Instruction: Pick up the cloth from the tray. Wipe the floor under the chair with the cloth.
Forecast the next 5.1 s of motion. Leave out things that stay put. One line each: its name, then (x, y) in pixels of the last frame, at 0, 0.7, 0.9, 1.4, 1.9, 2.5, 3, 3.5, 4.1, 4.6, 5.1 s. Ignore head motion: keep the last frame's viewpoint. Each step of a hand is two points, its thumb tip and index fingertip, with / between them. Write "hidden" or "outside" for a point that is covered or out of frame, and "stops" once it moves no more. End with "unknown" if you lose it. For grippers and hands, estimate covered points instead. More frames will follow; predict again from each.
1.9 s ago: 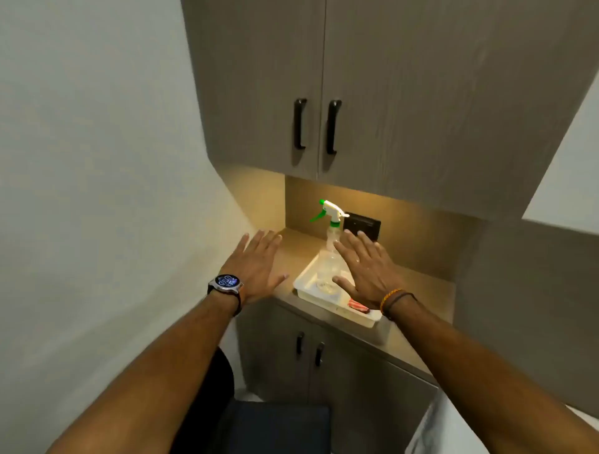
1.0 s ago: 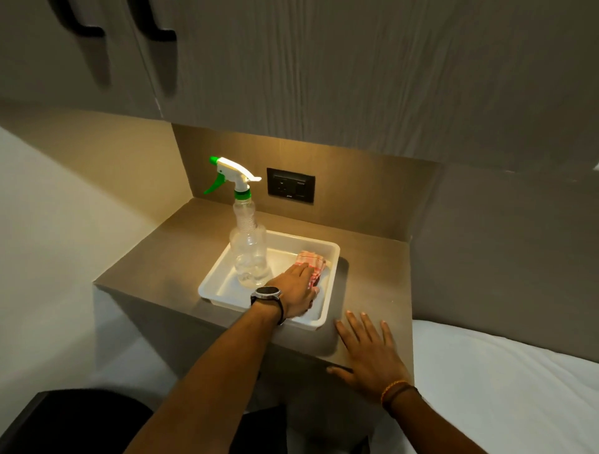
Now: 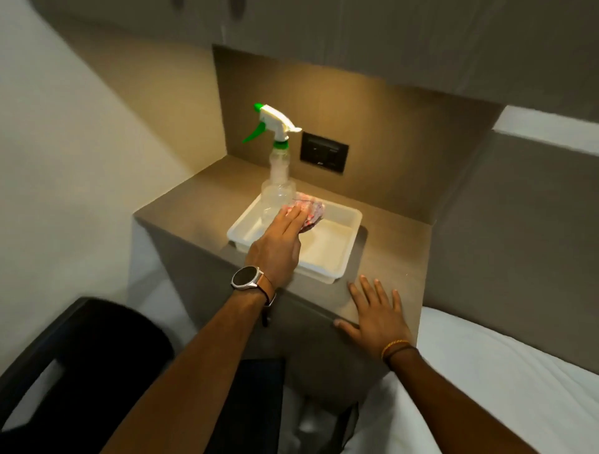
red and white checked cloth: (307, 211) outside outside outside outside outside outside outside outside stops
left hand: (292, 239)/(301, 210) outside outside outside outside outside outside outside outside outside outside
right hand: (336, 318)/(352, 282) outside outside outside stops

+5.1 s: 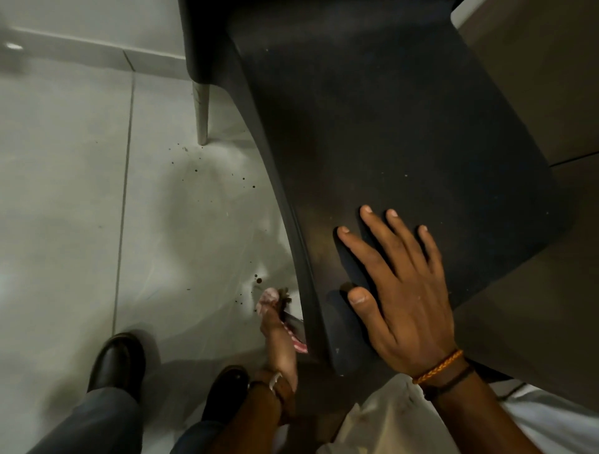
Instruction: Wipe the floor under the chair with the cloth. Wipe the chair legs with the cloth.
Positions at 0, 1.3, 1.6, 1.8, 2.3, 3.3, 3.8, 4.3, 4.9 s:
red and white checked cloth: (281, 316) (274, 308) (272, 304) (292, 325) (236, 294) (200, 84) (205, 95) (204, 111) (198, 89)
left hand: (270, 299)/(286, 294) (281, 297)/(283, 299) (278, 294)/(285, 293) (283, 312)/(291, 302) (224, 291)/(242, 272) (189, 59)/(211, 79) (172, 81)/(210, 82) (187, 97)/(212, 104) (171, 79)/(203, 71)
right hand: (352, 275)/(345, 224) (355, 274)/(347, 225) (353, 277)/(344, 225) (350, 274)/(346, 223) (327, 224)/(329, 168) (252, 104)/(273, 64) (250, 102)/(270, 61) (255, 97)/(268, 58) (245, 90)/(260, 49)

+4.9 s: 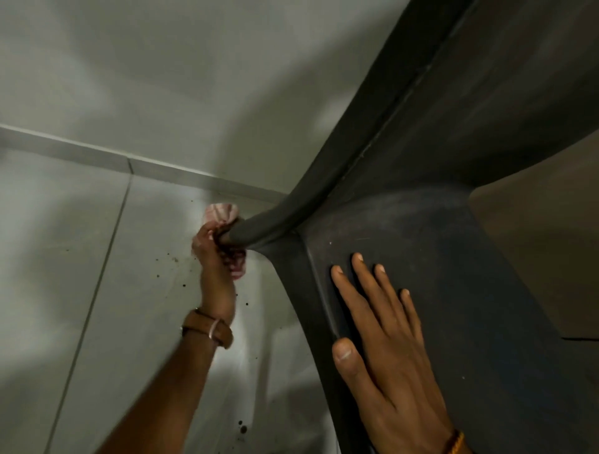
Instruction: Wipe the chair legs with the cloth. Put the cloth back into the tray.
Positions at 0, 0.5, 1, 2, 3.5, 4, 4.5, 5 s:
red and white checked cloth: (227, 239) (207, 245) (236, 234) (241, 243) (104, 179) hidden hidden hidden
left hand: (199, 229)/(235, 221) (197, 233)/(215, 237) (223, 228)/(243, 208) (221, 227)/(239, 211) (70, 164)/(125, 142) unknown
right hand: (340, 333)/(339, 260) (341, 337)/(340, 264) (339, 338)/(339, 262) (336, 344)/(337, 266) (381, 318)/(380, 239) unknown

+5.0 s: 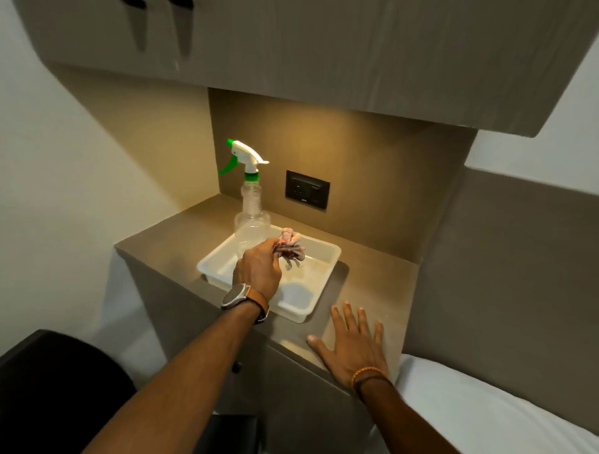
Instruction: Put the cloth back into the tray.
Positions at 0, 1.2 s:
red and white checked cloth: (289, 248) (298, 265)
left hand: (275, 252)/(281, 240) (251, 236)/(234, 202)
right hand: (310, 334)/(334, 303) (301, 298)/(335, 258)

